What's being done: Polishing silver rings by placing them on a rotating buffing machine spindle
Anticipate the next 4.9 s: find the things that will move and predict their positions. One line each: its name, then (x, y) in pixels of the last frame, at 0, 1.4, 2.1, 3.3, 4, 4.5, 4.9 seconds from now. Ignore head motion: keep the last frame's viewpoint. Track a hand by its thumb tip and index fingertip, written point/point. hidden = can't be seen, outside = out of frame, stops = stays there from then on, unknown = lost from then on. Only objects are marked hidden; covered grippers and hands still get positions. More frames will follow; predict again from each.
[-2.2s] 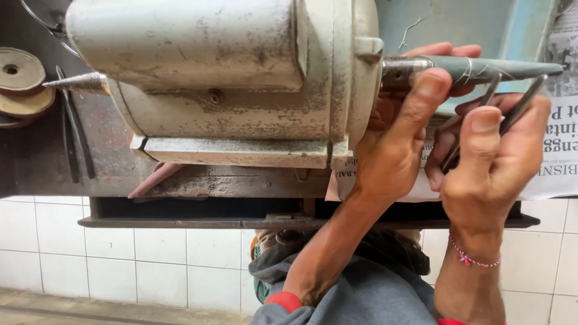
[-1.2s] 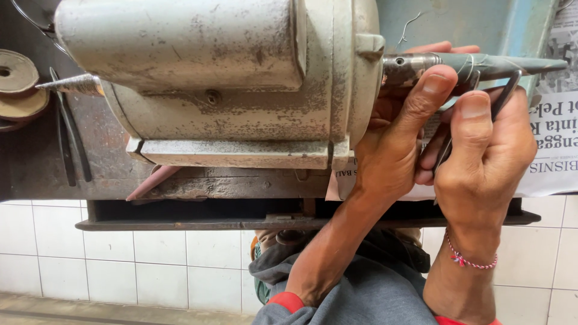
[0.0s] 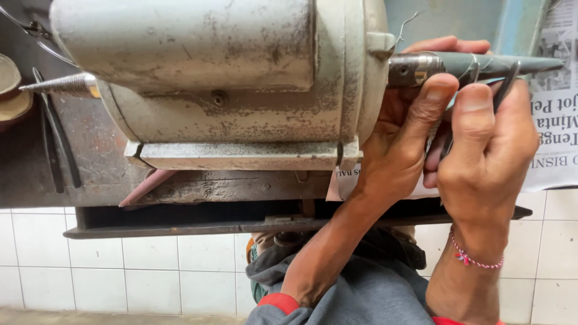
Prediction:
left hand: (447, 80)/(460, 44) (448, 72)/(459, 40) (443, 74)/(458, 34) (446, 81)/(455, 33) (444, 71)/(455, 37) (453, 69)/(465, 41) (443, 72)/(462, 33)
right hand: (481, 83)/(465, 99) (482, 80)/(467, 90) (480, 89)/(473, 59) (482, 86)/(465, 95) (483, 88)/(466, 103) (477, 88)/(463, 113) (482, 82)/(469, 101)

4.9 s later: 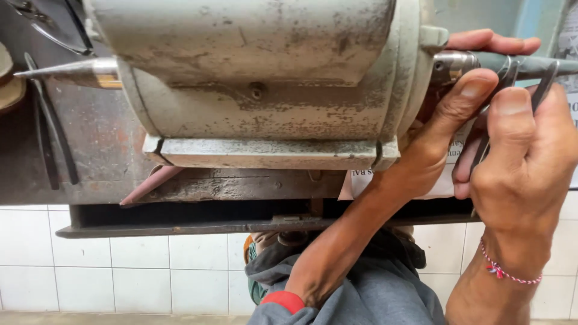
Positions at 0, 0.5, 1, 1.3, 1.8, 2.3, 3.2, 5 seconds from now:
dark metal tweezers: (536, 97) (532, 95) (544, 104) (535, 103) (521, 99) (535, 98) (528, 102) (538, 80)
grey-green tapered polishing cone: (529, 67) (517, 62) (505, 66) (503, 65) (497, 66) (508, 69) (506, 69) (465, 49)
thin silver wire ring: (508, 67) (508, 64) (510, 65) (510, 63) (499, 62) (509, 63) (505, 65) (498, 59)
left hand: (481, 73)/(497, 34) (485, 80)/(497, 31) (476, 85)/(474, 29) (476, 77)/(479, 37) (476, 72)/(487, 41) (481, 67)/(487, 39) (464, 73)/(481, 42) (403, 248)/(415, 217)
right hand: (517, 85)/(497, 104) (512, 87)/(514, 94) (519, 91)/(516, 111) (514, 94)/(506, 97) (501, 89)/(510, 73) (511, 87)/(489, 89) (506, 90)/(491, 109) (496, 104)/(483, 79)

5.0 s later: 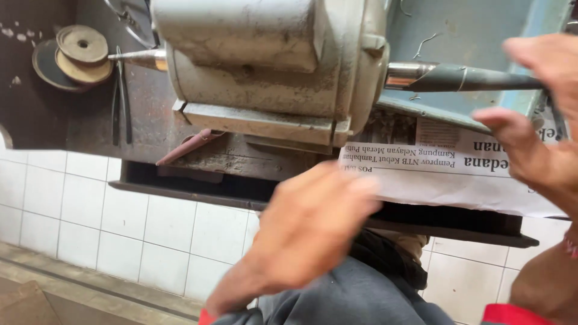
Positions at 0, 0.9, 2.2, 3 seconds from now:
left hand: (346, 212)/(363, 192) (418, 63)/(406, 29) (421, 57)/(416, 27) (416, 69)/(407, 43)
right hand: (512, 135)/(501, 109) (470, 94)/(478, 56) (454, 94)/(466, 60) (470, 101)/(476, 65)

